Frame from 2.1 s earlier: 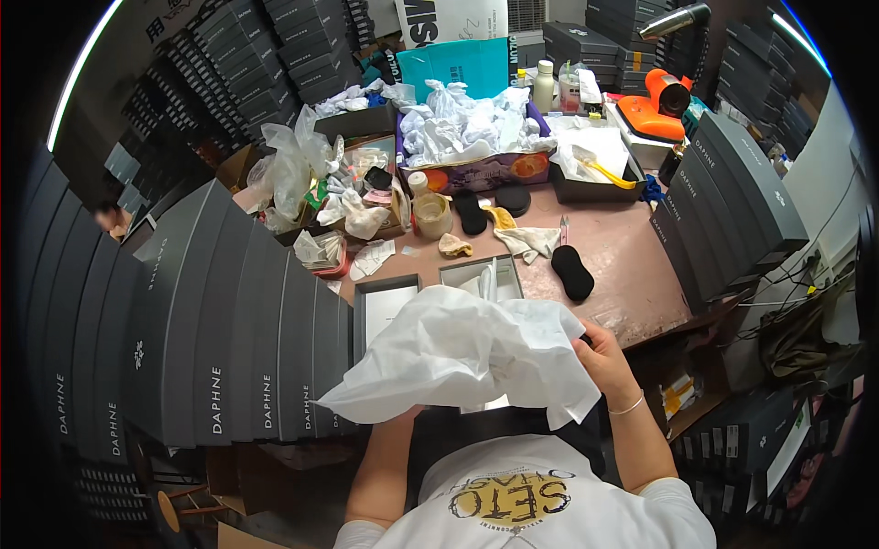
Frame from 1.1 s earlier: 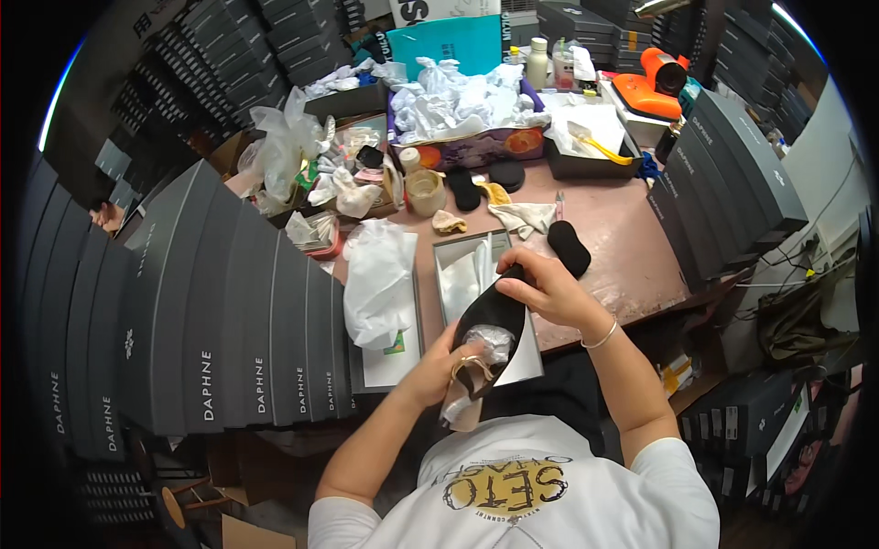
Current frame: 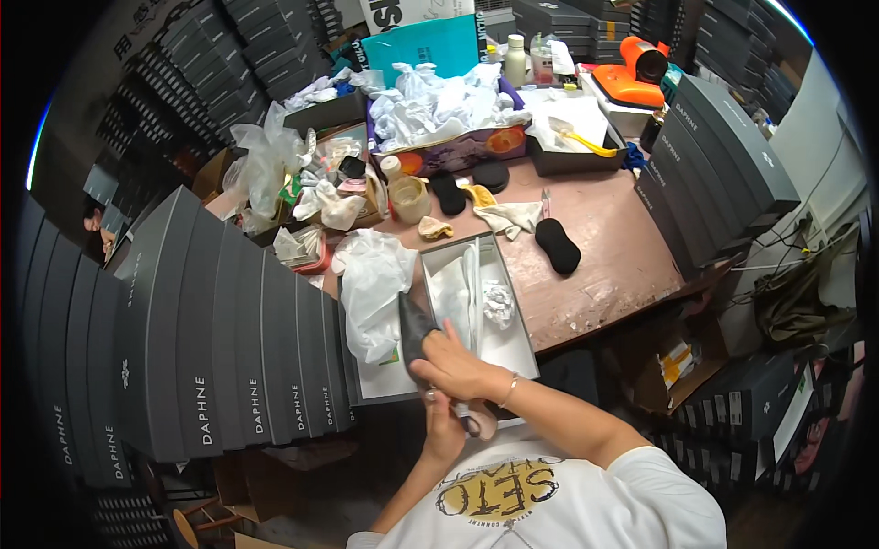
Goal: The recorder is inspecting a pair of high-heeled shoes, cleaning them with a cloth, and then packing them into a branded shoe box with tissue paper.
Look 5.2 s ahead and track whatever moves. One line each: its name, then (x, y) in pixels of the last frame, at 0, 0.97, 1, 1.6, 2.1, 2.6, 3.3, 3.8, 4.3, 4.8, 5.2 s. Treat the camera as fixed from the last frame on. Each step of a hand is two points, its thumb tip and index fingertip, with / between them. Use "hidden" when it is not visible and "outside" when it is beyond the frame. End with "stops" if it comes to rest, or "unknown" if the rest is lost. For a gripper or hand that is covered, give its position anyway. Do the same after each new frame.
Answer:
black slingback shoe with gold heel: (429, 360) (456, 409) (459, 410) (452, 411) (441, 417) (448, 410) (441, 401) (457, 379) (431, 365) (439, 366) (449, 361)
crumpled white paper wad: (499, 303) (499, 303) (499, 303) (499, 303) (499, 303) (499, 303) (499, 303) (499, 303) (502, 295) (441, 363) (446, 353)
left hand: (431, 393)/(446, 361) (416, 346)/(419, 331) (420, 345)/(424, 329) (422, 350)/(427, 339) (403, 358)/(404, 346) (424, 350)/(422, 329) (410, 356)/(413, 337) (455, 384)/(440, 366) (428, 380)/(440, 353) (441, 388)/(422, 343) (461, 388)/(436, 349)
right hand: (411, 364)/(424, 355) (464, 413)/(456, 394) (466, 409)/(459, 389) (444, 397)/(452, 393) (433, 398)/(421, 377) (455, 411)/(443, 386) (425, 429)/(437, 405) (469, 423)/(458, 402) (505, 318)/(501, 304) (455, 391)/(442, 367) (454, 344)/(447, 302)

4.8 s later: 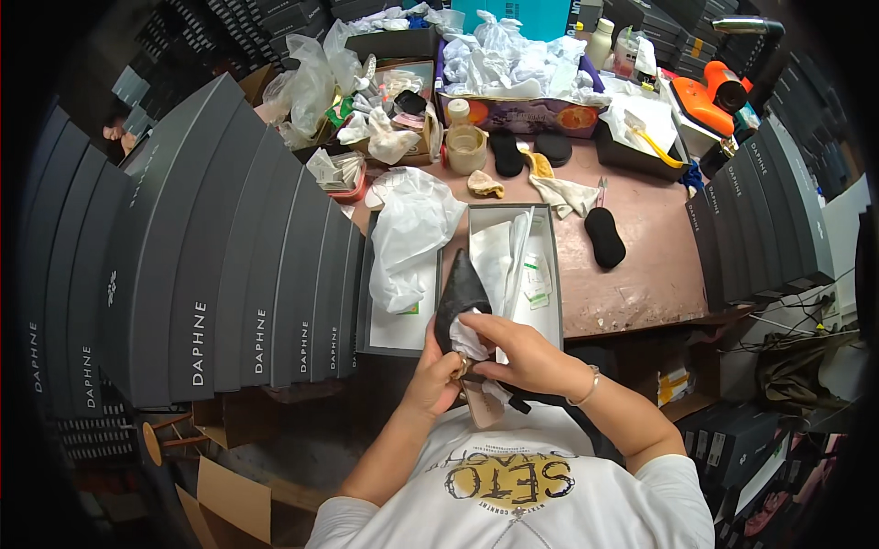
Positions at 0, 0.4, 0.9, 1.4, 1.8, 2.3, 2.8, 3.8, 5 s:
black slingback shoe with gold heel: (467, 336) (478, 333) (437, 323) (442, 320) (443, 320) (457, 312) (455, 314) (424, 253) (424, 253)
black slingback shoe with gold heel: hidden hidden hidden hidden hidden hidden hidden (505, 287) (417, 343)
white shoe dust bag: (500, 261) (500, 261) (500, 261) (500, 261) (500, 261) (500, 261) (500, 261) (506, 286) (417, 337)
small white and green packet: (536, 281) (536, 281) (536, 281) (536, 281) (536, 281) (536, 281) (536, 281) hidden (516, 240)
left hand: (460, 359)/(447, 307) (480, 363)/(461, 315) (420, 332)/(453, 338) (433, 319)/(482, 305) (435, 320)/(486, 307) (398, 328)/(424, 301) (385, 331)/(428, 328) (409, 314)/(422, 307) (324, 321)/(349, 287)
right hand: (477, 366)/(469, 337) (485, 315)/(488, 269) (492, 370)/(485, 326) (469, 406)/(468, 391) (467, 407)/(468, 393) (539, 302)/(520, 324) (533, 299)/(506, 311) (521, 333)/(536, 275) (502, 253)/(499, 248)

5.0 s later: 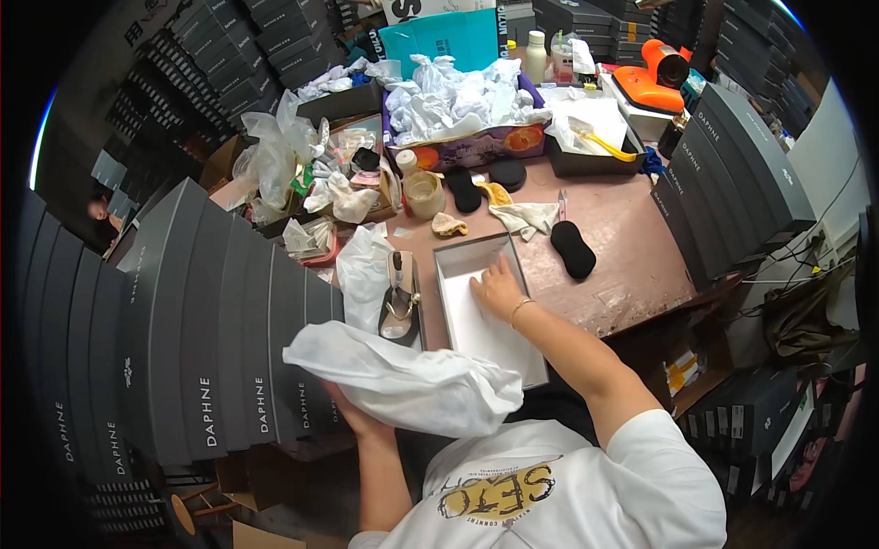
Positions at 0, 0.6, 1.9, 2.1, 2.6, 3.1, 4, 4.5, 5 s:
black slingback shoe with gold heel: (409, 384) (426, 392) hidden hidden (548, 326) (555, 339) (443, 356) (462, 387) (431, 417)
white shoe dust bag: (405, 380) (422, 389) (427, 342) (431, 335) (373, 294) (434, 294) stops
crumpled white paper wad: hidden hidden hidden hidden hidden (555, 345) (504, 295) stops
left hand: (320, 377)/(339, 343) (339, 378)/(365, 345) (382, 310)/(397, 293) (394, 304)/(408, 289) (236, 292)/(244, 267) (468, 307)/(495, 303) (432, 366)/(462, 353) (408, 335)/(434, 322) (380, 376)/(392, 362)
right hand: (481, 285)/(477, 281) (486, 261)/(486, 260) (495, 391)/(479, 371) (487, 377)/(473, 354) (576, 342)/(570, 312) (601, 332)/(595, 306) (465, 381)/(455, 348) (448, 389)/(443, 376) (424, 430)/(424, 420)

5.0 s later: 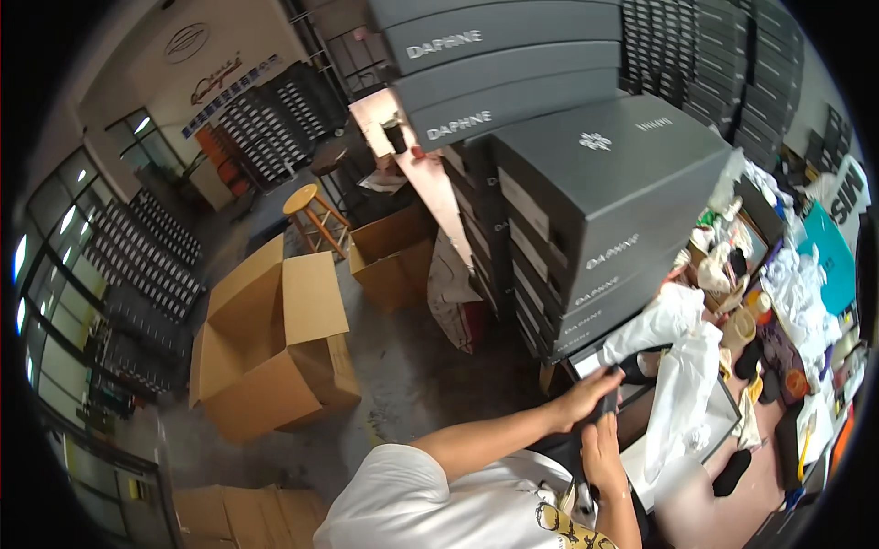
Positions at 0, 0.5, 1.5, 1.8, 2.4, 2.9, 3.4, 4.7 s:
black slingback shoe with gold heel: (593, 432) (602, 431) (595, 442) (596, 444) (604, 459) (599, 461) (649, 425) (639, 422)
crumpled white paper wad: (698, 436) hidden hidden hidden hidden hidden hidden (642, 429)
left hand: (618, 373)/(624, 376) (626, 367)/(636, 372) (612, 378)/(612, 386) (617, 379)/(622, 379) (621, 390)/(633, 381) (631, 401)/(643, 392) (643, 421)/(655, 403) (631, 446)/(639, 407)
right hand: (584, 433)/(586, 427) (628, 414)/(611, 402) (613, 410)/(627, 375) (604, 407)/(625, 381) (620, 417)/(647, 388) (601, 457)/(627, 416) (667, 408)/(685, 385) (634, 450)/(654, 430)

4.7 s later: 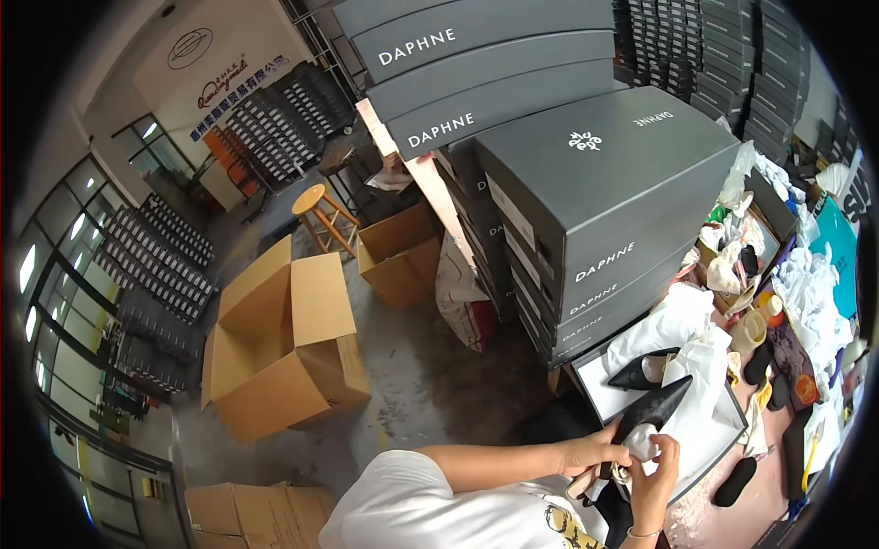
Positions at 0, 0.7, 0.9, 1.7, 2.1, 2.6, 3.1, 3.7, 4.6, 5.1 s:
black slingback shoe with gold heel: (640, 432) (642, 448) (646, 446) (666, 421) (662, 432) (691, 440) (665, 470) (632, 471) (636, 470) (655, 467)
black peanut-shaped sponge: (735, 482) (735, 482) (735, 482) (735, 482) (735, 482) (735, 482) (735, 482) (735, 482) (682, 452) (748, 457)
left hand: (629, 458)/(642, 416) (616, 479)/(638, 466) (628, 470)/(640, 472) (657, 425)/(680, 441) (661, 426)/(675, 447) (663, 463)/(707, 417) (650, 488)/(674, 455) (629, 458)/(645, 468) (661, 456)/(667, 460) (647, 478)/(660, 473)
right hand: (633, 461)/(655, 441) (646, 445)/(687, 416) (658, 433)/(686, 413) (612, 482)/(622, 470) (622, 480)/(629, 471) (713, 486)/(702, 479) (697, 494)/(685, 485) (656, 481)/(698, 457) (681, 480)/(697, 454) (730, 468)/(758, 449)

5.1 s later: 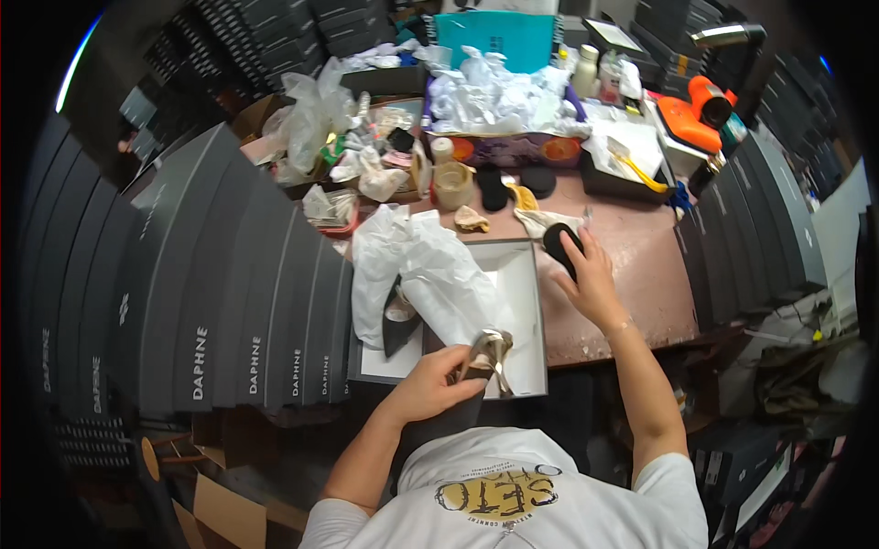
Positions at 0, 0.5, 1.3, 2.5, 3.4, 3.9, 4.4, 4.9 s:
black slingback shoe with gold heel: (398, 318) (398, 318) (398, 318) (398, 318) (398, 318) (407, 294) (449, 397) (561, 323)
black slingback shoe with gold heel: (474, 373) (546, 366) (627, 348) (586, 325) (607, 316) (610, 303) hidden hidden
white shoe dust bag: (375, 270) (375, 270) (375, 270) (375, 270) (375, 270) (375, 270) (375, 270) (407, 245)
white shoe dust bag: (446, 281) (446, 281) (553, 248) (590, 292) (615, 316) (612, 298) stops
black peanut-shaped sponge: (563, 247) (598, 221) stops
left hand: (478, 387)/(487, 369) (381, 237)/(375, 225) (524, 275)/(519, 264) (573, 361)/(586, 353) (593, 414)/(618, 408) (412, 286)/(393, 269) (463, 380)/(481, 358) (436, 229)/(423, 236)
right hand: (552, 280)/(555, 242) (581, 407)/(545, 381) (652, 390)/(619, 383) (578, 413)/(591, 374) (610, 332)/(595, 316) (581, 351)/(581, 337) (491, 380)/(443, 357) (569, 386)/(558, 337)

